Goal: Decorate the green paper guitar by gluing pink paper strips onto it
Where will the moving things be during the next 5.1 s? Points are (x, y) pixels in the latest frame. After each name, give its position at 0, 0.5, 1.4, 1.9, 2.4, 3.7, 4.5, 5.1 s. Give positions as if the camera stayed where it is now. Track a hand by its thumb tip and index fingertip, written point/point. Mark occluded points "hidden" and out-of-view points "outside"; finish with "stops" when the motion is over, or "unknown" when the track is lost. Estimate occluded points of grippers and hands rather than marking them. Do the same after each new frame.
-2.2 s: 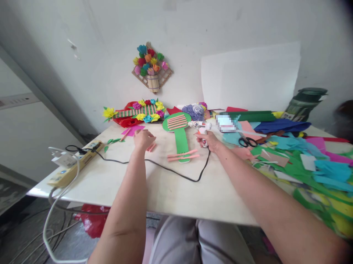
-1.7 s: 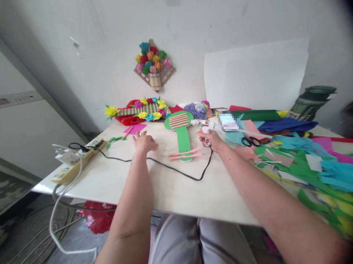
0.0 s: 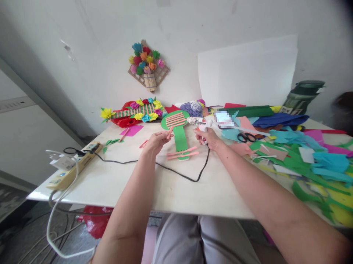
white hot glue gun: (202, 125) (201, 124) (197, 128) stops
right hand: (194, 131)/(196, 133) (197, 127)/(196, 134) (194, 131)/(194, 138) (195, 130)/(195, 138) (192, 132)/(194, 140) (190, 134)/(196, 143) stops

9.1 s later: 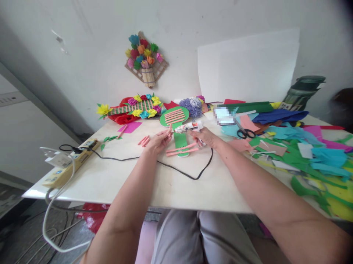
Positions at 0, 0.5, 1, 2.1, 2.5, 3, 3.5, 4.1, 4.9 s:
white hot glue gun: (192, 127) (192, 127) (191, 128) (191, 127) (191, 127) (192, 126) (205, 120) stops
short pink paper strip: (170, 129) (169, 129) (169, 129) (169, 129) (169, 129) (168, 130) (172, 130) (181, 140) (181, 142)
left hand: (169, 133)/(169, 133) (169, 132)/(169, 131) (169, 132)/(168, 131) (169, 131)/(169, 130) (169, 131)/(169, 130) (169, 131)/(169, 131) (173, 134)/(172, 132) (179, 141)/(179, 141) (179, 143)/(180, 143)
right hand: (188, 132)/(194, 139) (187, 133)/(194, 139) (186, 134)/(193, 140) (186, 133)/(194, 140) (186, 133)/(194, 140) (187, 132)/(194, 139) (203, 117)/(200, 128) stops

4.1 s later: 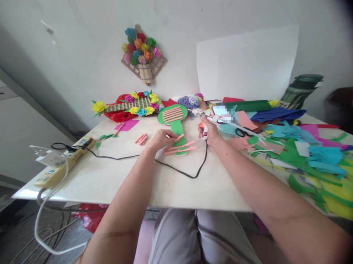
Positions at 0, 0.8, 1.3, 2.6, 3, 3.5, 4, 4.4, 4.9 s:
white hot glue gun: (205, 118) (204, 118) (204, 119) (198, 121) (195, 122) stops
left hand: (178, 140)/(177, 139) (177, 142)/(179, 141) (177, 142)/(179, 141) (172, 141)/(166, 145) (173, 143)/(167, 147) (173, 144)/(171, 146) (172, 145)/(171, 147) (174, 141)/(171, 146) (176, 138)/(170, 128)
right hand: (204, 114)/(200, 123) (203, 115)/(200, 124) (203, 116)/(199, 124) (190, 126)/(191, 128) (187, 129)/(188, 132) stops

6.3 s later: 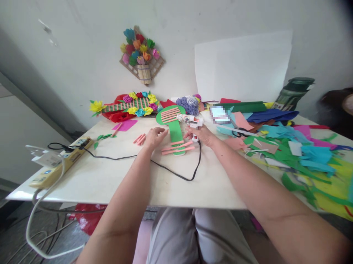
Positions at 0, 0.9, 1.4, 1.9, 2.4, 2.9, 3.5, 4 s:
left hand: (169, 132)/(166, 131) (170, 134)/(168, 130) (173, 133)/(171, 134) (170, 130)/(167, 130) (165, 128)/(164, 131) (172, 137)/(167, 139) (171, 137)/(167, 139) (139, 131)/(137, 133)
right hand: (185, 128)/(185, 130) (186, 125)/(186, 126) (186, 125)/(185, 127) (189, 122)/(189, 126) (190, 122)/(189, 125) (184, 127)/(184, 127) (181, 130)/(182, 129) (187, 124)/(188, 129)

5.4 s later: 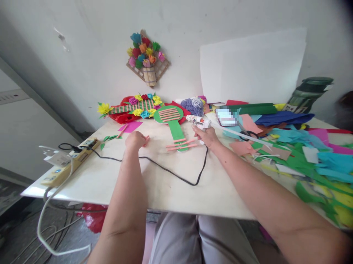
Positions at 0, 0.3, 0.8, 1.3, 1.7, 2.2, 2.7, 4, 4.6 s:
short pink paper strip: hidden (144, 135) (163, 126) (168, 127) (170, 128) (182, 129) (183, 127) (170, 126) (172, 127)
left hand: (149, 141)/(145, 142) (146, 135)/(144, 135) (165, 127)/(166, 124) (170, 129)/(171, 127) (171, 129)/(171, 128) (180, 130)/(180, 129) (184, 130)/(184, 128) (172, 129)/(171, 126) (172, 129)/(173, 127)
right hand: (193, 126)/(195, 133) (193, 126)/(195, 132) (193, 126)/(195, 131) (192, 127)/(194, 131) (191, 128)/(194, 131) (187, 130)/(191, 129) (187, 129)/(192, 128) (187, 132)/(190, 133) (187, 133)/(188, 131)

